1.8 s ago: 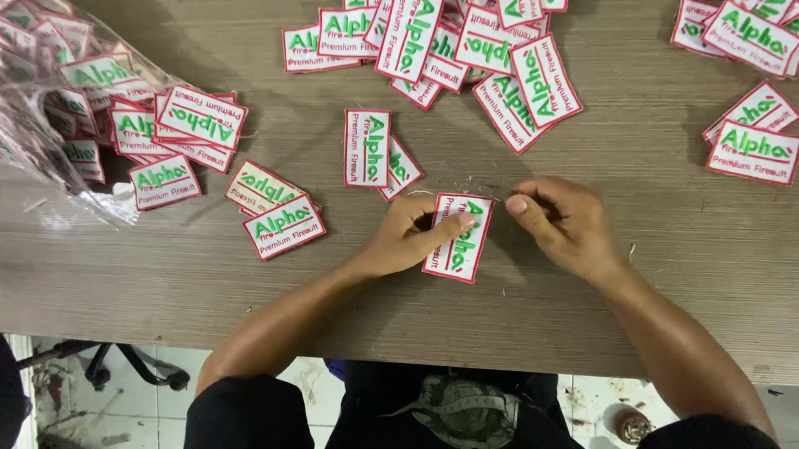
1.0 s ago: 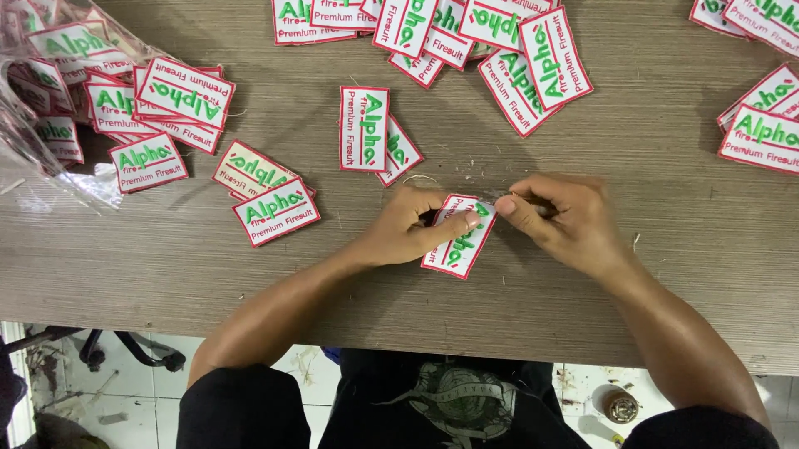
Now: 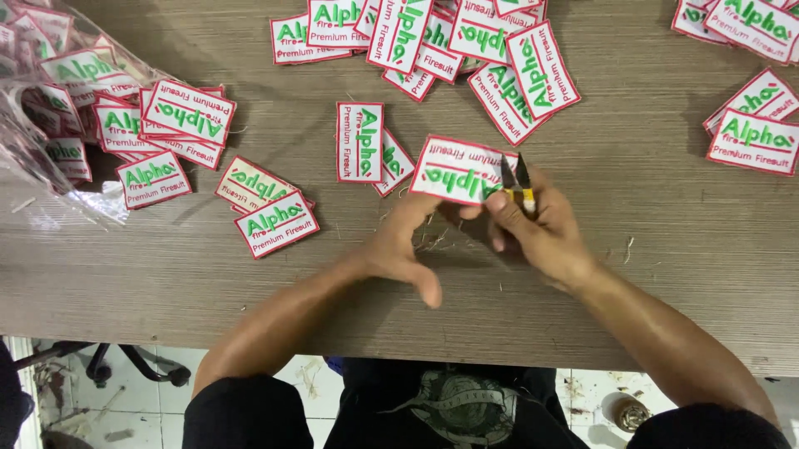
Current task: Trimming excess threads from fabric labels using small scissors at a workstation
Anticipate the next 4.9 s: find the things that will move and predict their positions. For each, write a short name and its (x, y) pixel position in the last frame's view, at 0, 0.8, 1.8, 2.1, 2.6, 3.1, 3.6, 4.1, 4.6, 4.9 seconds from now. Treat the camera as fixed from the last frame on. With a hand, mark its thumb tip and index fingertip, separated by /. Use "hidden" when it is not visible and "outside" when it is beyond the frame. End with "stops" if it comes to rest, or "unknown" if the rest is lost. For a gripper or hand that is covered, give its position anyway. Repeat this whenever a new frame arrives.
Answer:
yellow-handled thread snips: (521, 187) (506, 200) (498, 194) (496, 194) (506, 192) (498, 198) (500, 212) (534, 173) (531, 178) (524, 174)
red-bordered Alpha fabric label: (459, 172) (426, 198) (433, 195) (436, 197) (439, 198) (435, 197) (441, 199) (465, 190) (471, 195) (436, 166)
left hand: (434, 309)/(473, 200) (459, 196)/(443, 216) (453, 196)/(450, 200) (465, 196)/(464, 191) (462, 198)/(463, 189) (463, 193)/(463, 194) (416, 153)/(426, 150) (473, 198)/(464, 202) (461, 203)/(459, 191) (410, 154)/(412, 161)
right hand: (485, 188)/(484, 186) (489, 197)/(501, 207) (485, 190)/(491, 206) (486, 187)/(491, 207) (492, 178)/(493, 206) (476, 208)/(487, 208) (476, 215)/(483, 222) (506, 177)/(503, 189) (490, 192)/(502, 178) (489, 182)/(497, 181)

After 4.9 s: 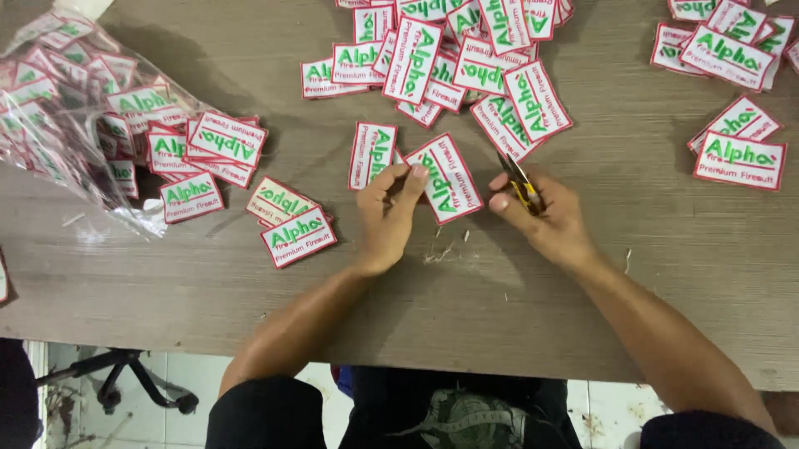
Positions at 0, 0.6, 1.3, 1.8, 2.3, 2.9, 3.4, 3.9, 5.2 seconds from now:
yellow-handled thread snips: (523, 186) (540, 171) (518, 198) (518, 206) (498, 204) (497, 203) (511, 209) (552, 171) (531, 186)
red-bordered Alpha fabric label: (443, 178) (486, 151) (462, 232) (468, 223) (474, 232) (473, 229) (470, 217) (503, 184) (503, 91)
red-bordered Alpha fabric label: (373, 156) (373, 156) (373, 156) (373, 156) (373, 156) (373, 156) (373, 156) (374, 147) (468, 194)
left hand: (420, 167)/(422, 175) (430, 170)/(443, 185) (396, 162)/(454, 159) (458, 214)/(447, 180) (459, 198)/(460, 190) (461, 195)/(461, 188) (454, 186)/(453, 179) (376, 142)/(389, 147) (389, 180)/(425, 158)
right hand: (492, 193)/(499, 193) (503, 171)/(515, 171) (484, 201)/(482, 195) (488, 204)/(494, 217) (493, 200)/(492, 217) (485, 196)/(484, 217) (491, 212)/(494, 215) (525, 172)/(527, 180) (502, 190)/(503, 188)

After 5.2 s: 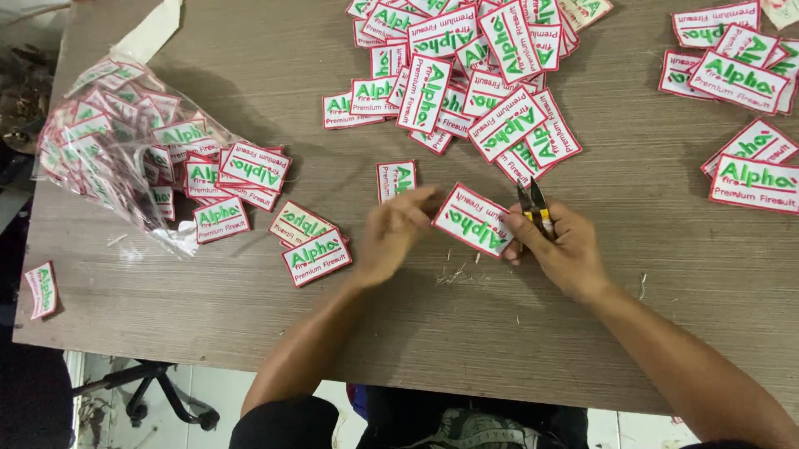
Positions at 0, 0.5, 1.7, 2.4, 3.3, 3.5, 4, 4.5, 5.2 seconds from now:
yellow-handled thread snips: (537, 212) (539, 220) (531, 213) (536, 210) (563, 199) (560, 202) (545, 215) (517, 226) (504, 240)
red-bordered Alpha fabric label: (476, 220) (453, 193) (462, 206) (473, 215) (492, 213) (488, 209) (476, 208) (473, 270) (471, 272)
left hand: (396, 207)/(433, 186) (439, 202)/(449, 209) (450, 212)/(456, 207) (461, 207)/(447, 181) (440, 203)/(445, 197) (442, 209)/(447, 208) (446, 211)/(448, 187) (469, 236)/(475, 232) (469, 236)/(474, 234)
right hand: (507, 216)/(510, 214) (515, 222)/(514, 224) (503, 211)/(505, 216) (509, 213)/(509, 220) (535, 202)/(531, 206) (534, 204)/(529, 209) (515, 218)/(510, 222) (514, 226)/(505, 229) (497, 243)/(498, 237)

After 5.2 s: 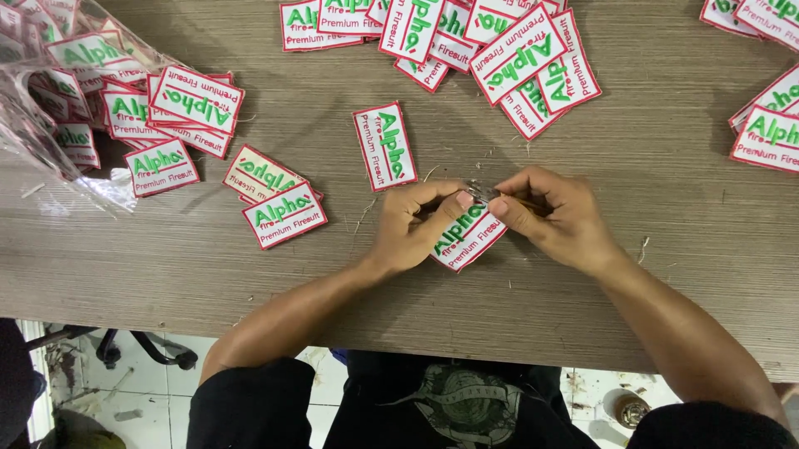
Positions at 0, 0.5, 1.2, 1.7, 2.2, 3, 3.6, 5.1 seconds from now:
yellow-handled thread snips: (506, 200) (507, 202) (513, 199) (598, 148) (608, 142) (568, 185) (521, 199) (527, 194)
red-bordered Alpha fabric label: (464, 233) (465, 232) (469, 231) (512, 162) (521, 149) (486, 213) (474, 205) (468, 182)
left hand: (469, 197)/(473, 194) (468, 198)/(471, 196) (474, 200)/(479, 198) (482, 211)/(489, 208) (458, 190)/(459, 159) (471, 209)/(473, 197) (461, 203)/(466, 173) (452, 175)/(460, 160)
right hand: (498, 203)/(499, 196) (497, 205)/(500, 199) (498, 200)/(502, 200) (568, 132)/(564, 158) (583, 141)/(568, 151) (510, 175)/(512, 171) (505, 208)/(527, 192) (515, 200)/(527, 181)

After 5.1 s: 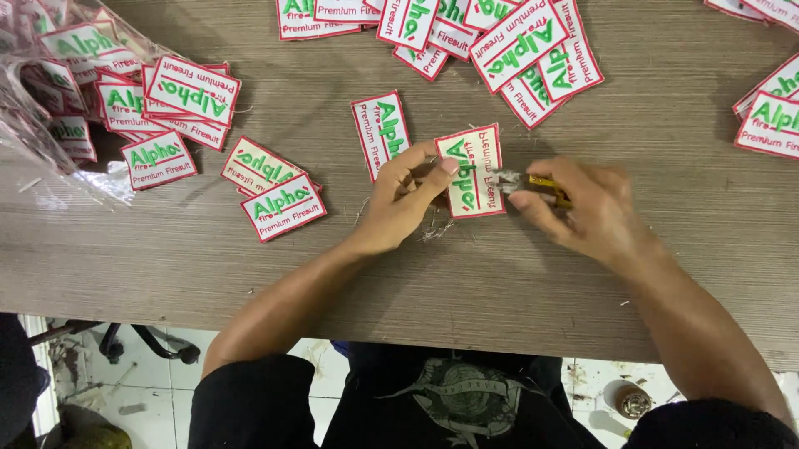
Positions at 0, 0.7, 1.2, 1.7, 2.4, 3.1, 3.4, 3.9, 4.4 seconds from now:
yellow-handled thread snips: (531, 185) (511, 172) (526, 176) (537, 161) (519, 186) (547, 163) (531, 178) stops
red-bordered Alpha fabric label: (471, 172) (469, 168) (435, 164) (446, 172) (447, 159) (456, 170) (460, 170) (460, 173) (462, 183)
left hand: (455, 165)/(462, 150) (469, 188)/(470, 161) (448, 169)/(440, 153) (460, 178)/(444, 167) (457, 172)/(444, 153) (467, 183)/(462, 167) (475, 185)/(475, 173) stops
right hand: (518, 191)/(531, 171) (507, 178)/(514, 153) (513, 178)/(531, 164) (525, 168)/(543, 154) (507, 187)/(525, 175) (539, 159)/(531, 160) (517, 169)/(512, 179) (513, 172)/(511, 180) (503, 183)/(505, 186)

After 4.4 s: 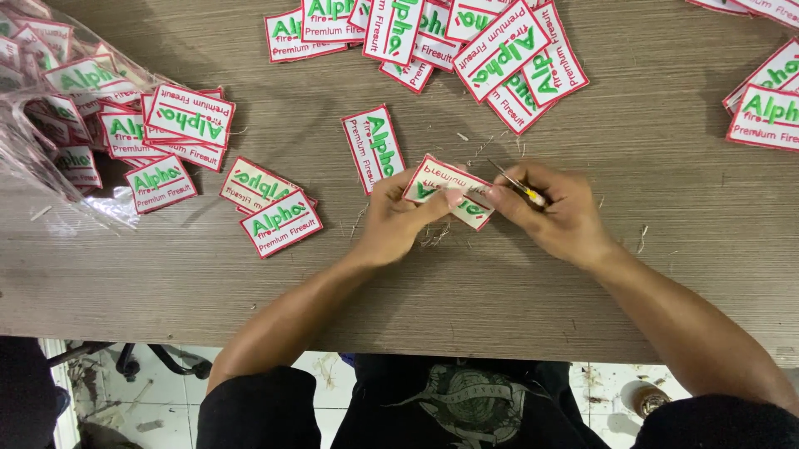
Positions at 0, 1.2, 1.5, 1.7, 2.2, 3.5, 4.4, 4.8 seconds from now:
yellow-handled thread snips: (521, 187) (523, 192) (505, 194) (506, 193) (502, 193) (506, 193) (498, 193) (498, 191)
red-bordered Alpha fabric label: (451, 192) (452, 198) (456, 203) (456, 201) (458, 203) stops
left hand: (464, 196)/(465, 182) (460, 188)/(457, 188) (460, 191)/(453, 200) (462, 190)/(455, 202) (463, 197)/(456, 206) (458, 198)/(457, 197) stops
right hand: (492, 191)/(495, 192) (497, 186)/(500, 210) (490, 187)/(491, 212) stops

